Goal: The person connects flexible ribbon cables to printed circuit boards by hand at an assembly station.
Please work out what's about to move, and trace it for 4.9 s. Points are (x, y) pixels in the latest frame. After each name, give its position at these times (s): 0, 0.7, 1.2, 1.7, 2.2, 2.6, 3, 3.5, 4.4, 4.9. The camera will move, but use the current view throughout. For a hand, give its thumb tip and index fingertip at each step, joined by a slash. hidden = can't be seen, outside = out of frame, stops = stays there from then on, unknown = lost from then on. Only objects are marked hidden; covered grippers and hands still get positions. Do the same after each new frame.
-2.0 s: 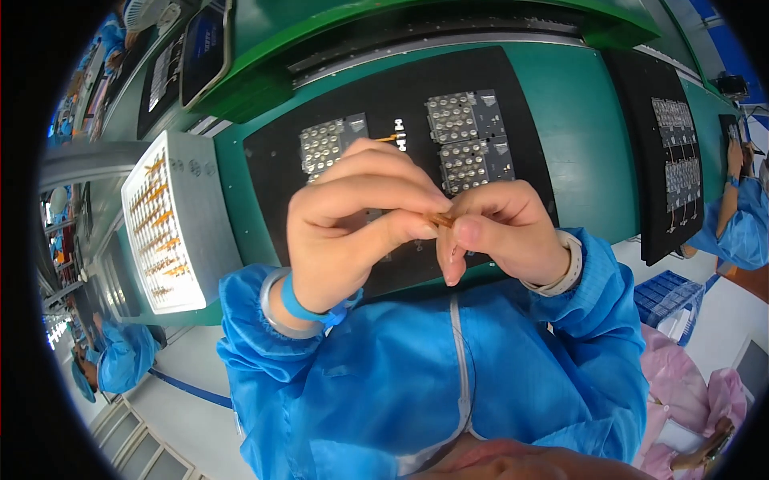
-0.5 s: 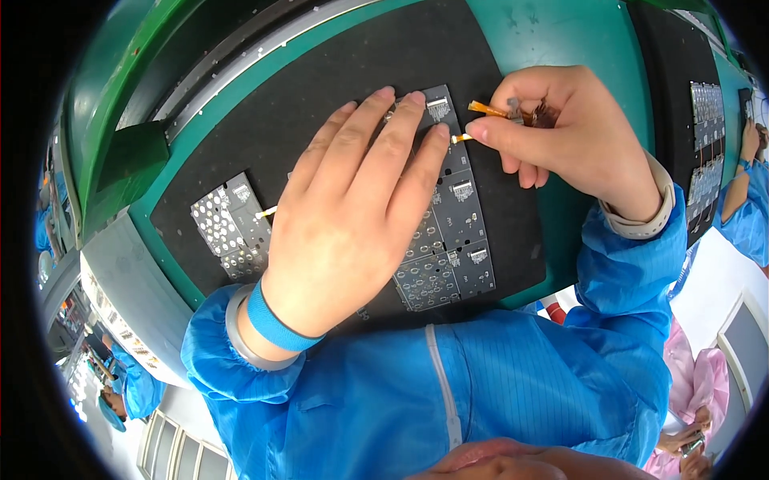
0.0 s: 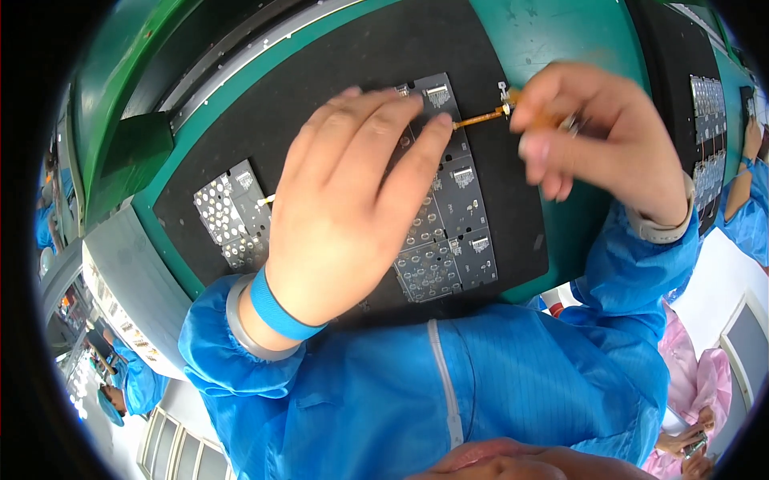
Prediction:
black foam tray with circuit boards: (354, 174) (354, 174) (354, 174) (354, 174) (354, 174) (354, 174) (354, 174) (354, 174) (438, 223) (720, 205)
orange ribbon cable: (483, 118) (453, 99) (453, 99) (453, 99) (453, 99) (453, 99) (453, 99) (453, 99) (624, 182) (714, 256)
orange ribbon cable: hidden (475, 189) (476, 192) (498, 186) (484, 176) (484, 176) (484, 176) (484, 176) (605, 248) (699, 262)
orange ribbon cable: (541, 114) (498, 170) (496, 170) (548, 144) (495, 265) (490, 242) (490, 237) (492, 236) (582, 288) (680, 271)
left hand: (402, 179)/(435, 131) (404, 223)/(423, 203) (404, 237)/(432, 202) (414, 242)/(460, 194) (455, 288)/(476, 273) (439, 303)/(455, 288) (427, 298)/(448, 257) (434, 291)/(470, 246) (230, 261)/(239, 246) (325, 284)/(358, 261)
right hand: (514, 140)/(510, 132) (479, 202)/(486, 210) (480, 194)/(496, 202) (517, 179)/(522, 164) (489, 281)/(489, 276) (496, 258)/(502, 257) (491, 249)/(505, 250) (496, 248)/(506, 247) (638, 219)/(614, 193) (697, 272)/(697, 249)

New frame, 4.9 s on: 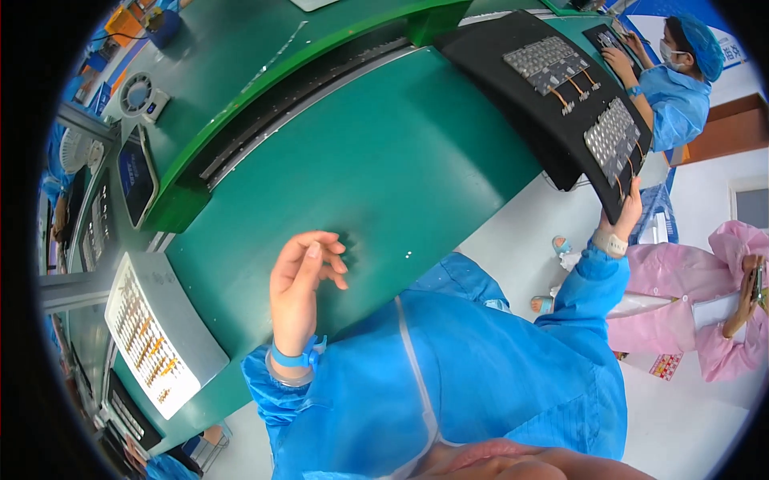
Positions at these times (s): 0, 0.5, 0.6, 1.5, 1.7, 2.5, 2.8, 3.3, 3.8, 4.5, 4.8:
black foam tray with circuit boards: (574, 102) (529, 94) stops
black foam tray with circuit boards: (132, 414) (132, 414) (132, 414) (132, 414) (132, 414) (125, 416) (136, 424) (167, 438) (177, 464) (302, 262) (331, 229)
orange ribbon cable: (632, 172) (594, 148) hidden hidden hidden hidden hidden hidden hidden hidden hidden
orange ribbon cable: (620, 190) (581, 160) hidden hidden hidden hidden hidden hidden hidden hidden hidden
left hand: (311, 245)/(332, 238) (304, 272)/(314, 262) (300, 280)/(309, 267) (160, 425)/(170, 429) (160, 433)/(172, 431) (151, 425)/(162, 431) (170, 435)/(172, 434) (212, 460)/(206, 444) outside (217, 361)/(232, 341) (257, 372)/(261, 351)
right hand: (636, 179)/(623, 165) (625, 157)/(610, 161) (621, 149)/(608, 151) (266, 276)/(243, 268) (270, 275)/(247, 266) (273, 273)/(250, 264) (268, 274)/(245, 265) (262, 271)/(242, 262) (259, 281)/(233, 267) (425, 112)/(394, 115) (454, 131)/(440, 123)

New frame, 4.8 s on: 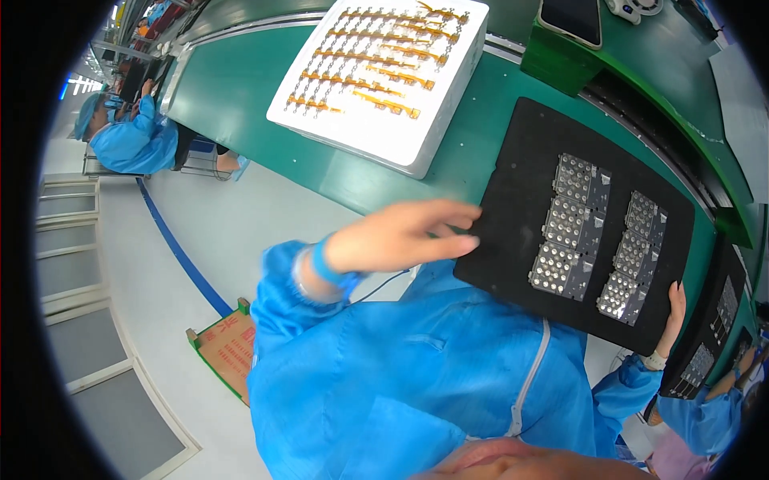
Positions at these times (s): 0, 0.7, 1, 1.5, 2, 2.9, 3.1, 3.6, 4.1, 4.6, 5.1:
black foam tray with circuit boards: (589, 230) (568, 214) stops
orange ribbon cable: hidden hidden hidden hidden hidden (567, 268) (565, 271) (565, 269) (584, 279) stops
orange ribbon cable: hidden hidden hidden hidden hidden hidden hidden hidden (567, 277) (571, 248) (576, 229)
orange ribbon cable: hidden (315, 107) (292, 101) (555, 258) (562, 278) (574, 288) (574, 291) (573, 290) (573, 289) (578, 265) (584, 247)
left hand: (464, 228)/(474, 217) (309, 123)/(306, 109) (277, 104)/(277, 97) (533, 250)/(542, 235) (544, 278)/(553, 263) (518, 280)/(550, 259) (515, 281)/(550, 259) (517, 280)/(553, 262) (542, 271)/(569, 252) (530, 235)/(547, 223) (534, 228)/(558, 209)
right hand: (673, 287)/(669, 271) (668, 276)/(680, 261) (671, 277)/(684, 261) (554, 280)/(567, 234) (564, 286)/(562, 284) (575, 269)/(578, 278) (575, 271)/(578, 282) (575, 268)/(580, 277) (586, 278)/(585, 279) (585, 245)/(585, 249) (584, 221)/(589, 236)

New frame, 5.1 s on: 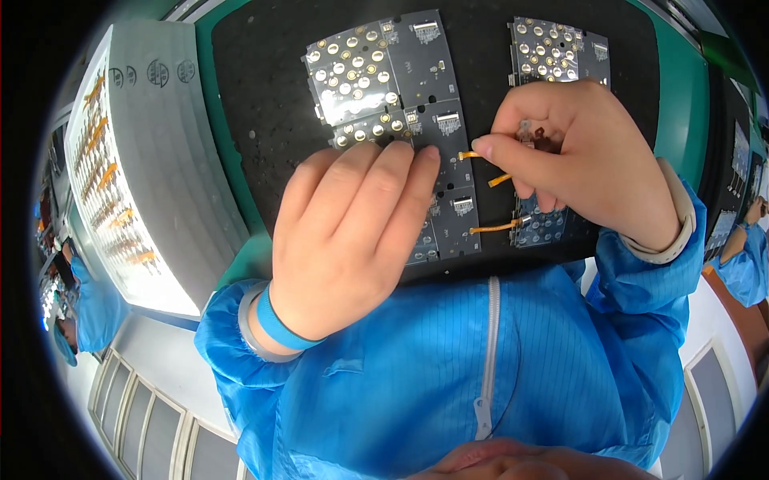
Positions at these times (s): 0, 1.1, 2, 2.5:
orange ribbon cable: (478, 154) (518, 156) stops
orange ribbon cable: (503, 179) (487, 127) (495, 84) (509, 75)
left hand: (401, 207)/(420, 159) (435, 140)/(450, 112) (417, 133)/(455, 75) (415, 218)/(446, 149)
right hand: (482, 146)/(504, 159) (523, 126)/(518, 108) (515, 86)/(514, 73) (543, 69)/(528, 37)

